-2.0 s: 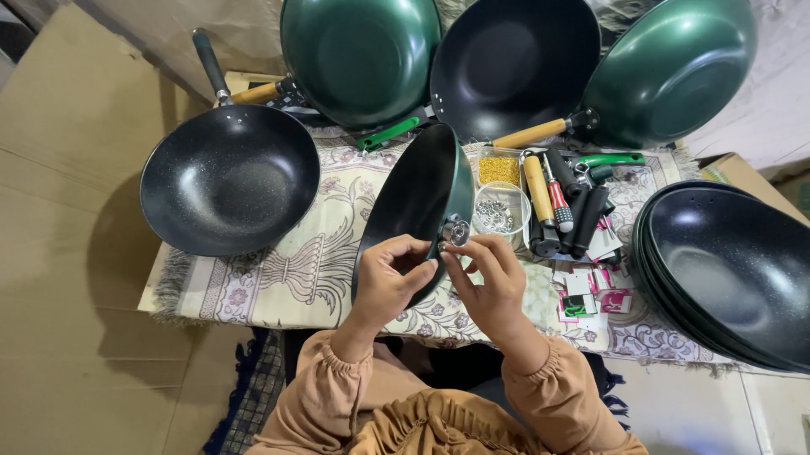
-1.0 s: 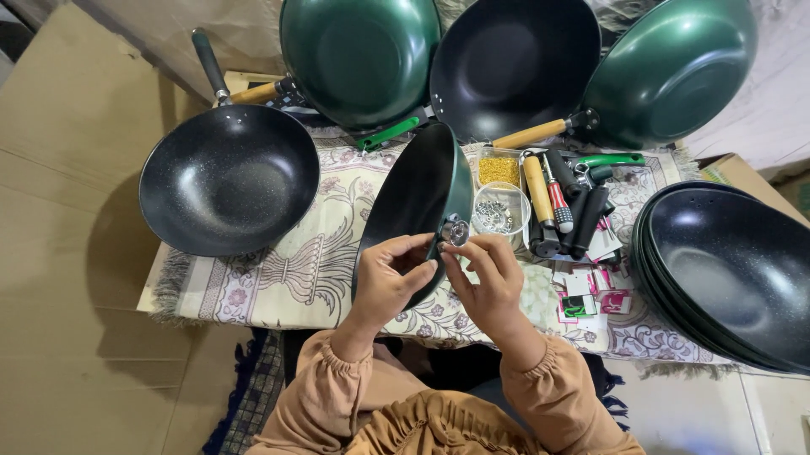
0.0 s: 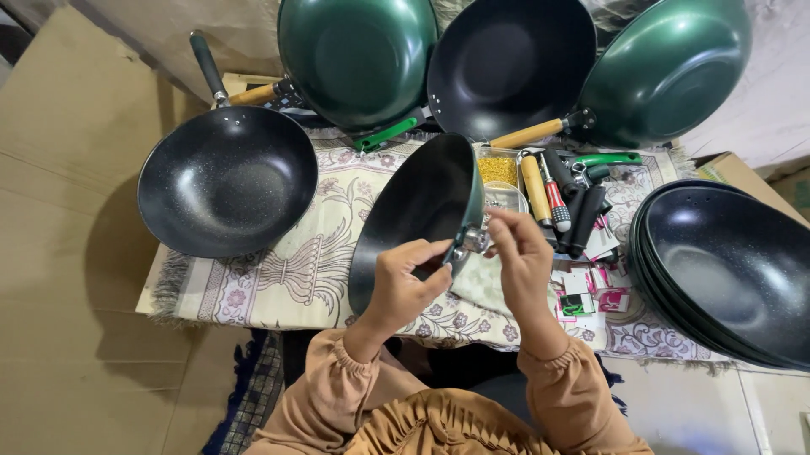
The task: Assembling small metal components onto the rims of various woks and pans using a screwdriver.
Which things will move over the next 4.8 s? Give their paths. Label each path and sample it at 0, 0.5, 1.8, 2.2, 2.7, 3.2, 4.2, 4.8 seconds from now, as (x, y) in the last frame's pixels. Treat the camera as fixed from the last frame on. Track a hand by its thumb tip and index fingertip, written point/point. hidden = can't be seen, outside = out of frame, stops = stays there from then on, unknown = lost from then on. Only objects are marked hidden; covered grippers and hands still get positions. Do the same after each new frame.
green and black wok with metal bracket: (415, 215) (419, 225) (388, 234) stops
left hand: (453, 263)/(458, 245) (463, 277)/(476, 265) (475, 268)/(474, 260) (489, 199)/(489, 200) (488, 205)/(486, 211) (490, 204)/(488, 208) (463, 238)/(461, 234) (463, 268)/(462, 263)
right hand: (494, 220)/(488, 211) (514, 203)/(506, 192) (494, 232)/(502, 215) (499, 203)/(497, 197) (497, 209)/(500, 214) (499, 202)/(500, 206) (464, 246)/(468, 236) (473, 262)/(485, 252)

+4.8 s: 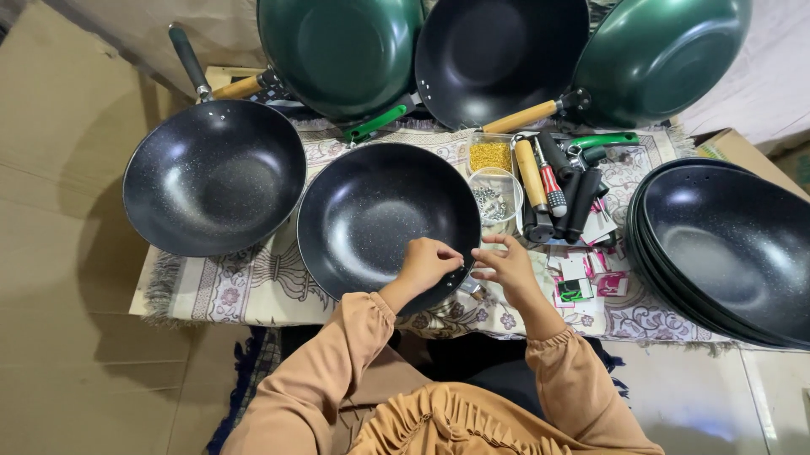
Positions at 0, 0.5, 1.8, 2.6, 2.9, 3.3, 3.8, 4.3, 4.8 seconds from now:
left hand: (463, 258)/(461, 253) (460, 263)/(460, 259) (478, 188)/(479, 189) (479, 187)/(478, 196) (485, 185)/(495, 178) (491, 199)/(490, 195) (481, 223)/(482, 226) (477, 235)/(475, 231) (478, 235)/(478, 234)
right hand: (473, 252)/(485, 241) (472, 251)/(484, 240) (482, 196)/(483, 198) (490, 196)/(490, 201) (484, 195)/(490, 195) (493, 203)/(499, 201) (478, 232)/(480, 230) (477, 238)/(477, 233) (476, 238)/(476, 230)

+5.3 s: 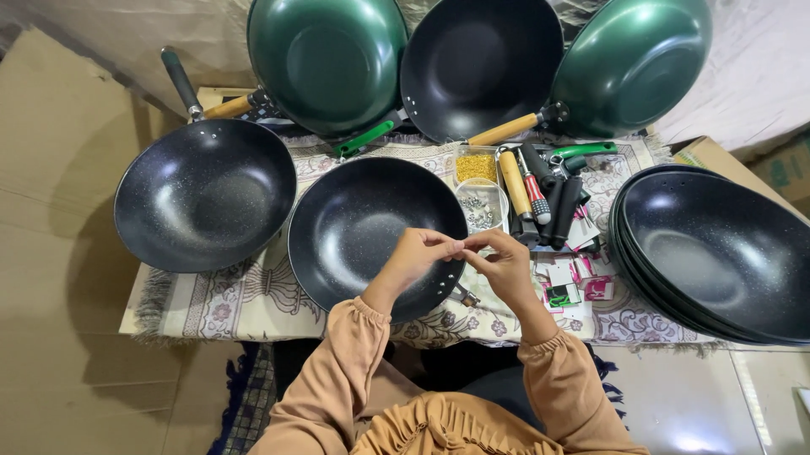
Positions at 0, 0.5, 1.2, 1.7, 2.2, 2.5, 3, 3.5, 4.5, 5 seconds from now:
green and black wok with metal bracket: (377, 240) (377, 240) (378, 240) (377, 240) (380, 232) (385, 223) (382, 219) (383, 218) (409, 219) (409, 221)
left hand: (465, 245)/(464, 245) (451, 280)/(449, 274) (452, 311)/(449, 276) (438, 303)/(447, 275) (430, 285)/(445, 253) (420, 285)/(432, 250) (408, 295)/(418, 267) (405, 293)/(415, 264) (409, 288)/(419, 253) (408, 290)/(418, 257)
right hand: (459, 251)/(462, 242) (461, 265)/(468, 260) (461, 261)/(466, 257) (462, 257)/(466, 254) (475, 240)/(479, 236) (447, 264)/(454, 248) (427, 265)/(428, 255) (425, 253)/(422, 249) (432, 241)/(425, 240) (428, 244)/(420, 243)

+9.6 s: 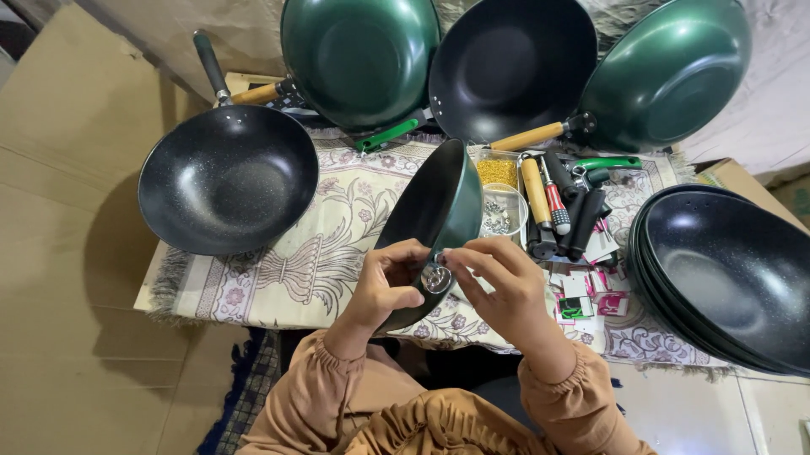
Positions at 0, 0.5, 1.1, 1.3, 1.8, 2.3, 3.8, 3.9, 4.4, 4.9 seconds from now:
green and black wok with metal bracket: (433, 224) (431, 223) (432, 224) (431, 224) (432, 225) (434, 226) (402, 262) (401, 262) (399, 264) (391, 267)
left hand: (425, 300)/(439, 267) (425, 299)/(439, 267) (427, 301)/(441, 266) (425, 300)/(441, 267) (426, 300)/(442, 267) (429, 298)/(445, 265) (457, 238)/(471, 216) (459, 238)/(477, 213) (471, 236)/(480, 215) (448, 209)/(444, 193)
right hand: (453, 261)/(447, 255) (462, 259)/(443, 258) (457, 257)/(445, 255) (459, 257)/(447, 255) (452, 257)/(448, 253) (455, 256)/(456, 253) (484, 245)/(494, 243) (482, 239)/(490, 238) (481, 237)/(488, 233) (492, 220)/(494, 213)

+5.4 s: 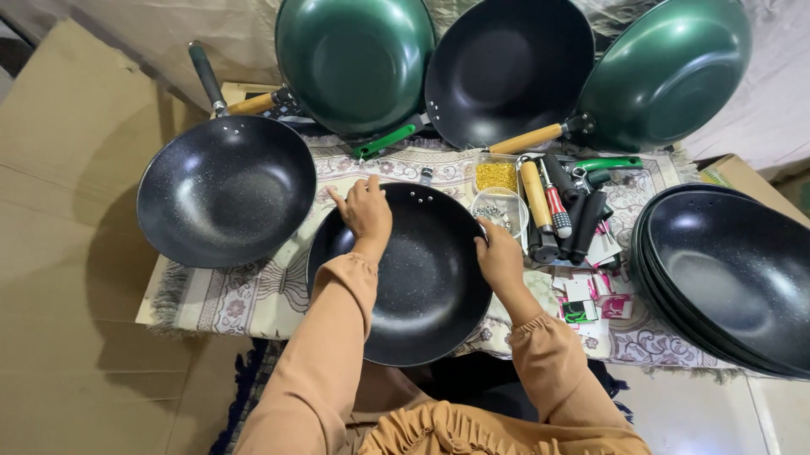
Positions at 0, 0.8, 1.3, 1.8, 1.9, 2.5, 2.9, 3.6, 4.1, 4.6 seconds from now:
red-handled screwdriver: (556, 205) (556, 205) (556, 205) (554, 199) (554, 198) (548, 212) (447, 215) (400, 234) (396, 228) (396, 226)
left hand: (383, 192)/(377, 182) (357, 193)/(356, 183) (528, 218)/(531, 202) (579, 230)/(558, 206) (571, 224)/(553, 202) (551, 227)/(542, 208) (445, 241)/(436, 214) (402, 241)/(392, 227) stops
right hand: (477, 238)/(479, 217) (465, 211)/(463, 199) (558, 219)/(567, 208) (550, 224)/(563, 205) (553, 223)/(566, 205) (542, 235)/(550, 227) (441, 249)/(443, 226) (400, 245)/(402, 245) (397, 240)/(397, 241) (399, 237)/(396, 239)

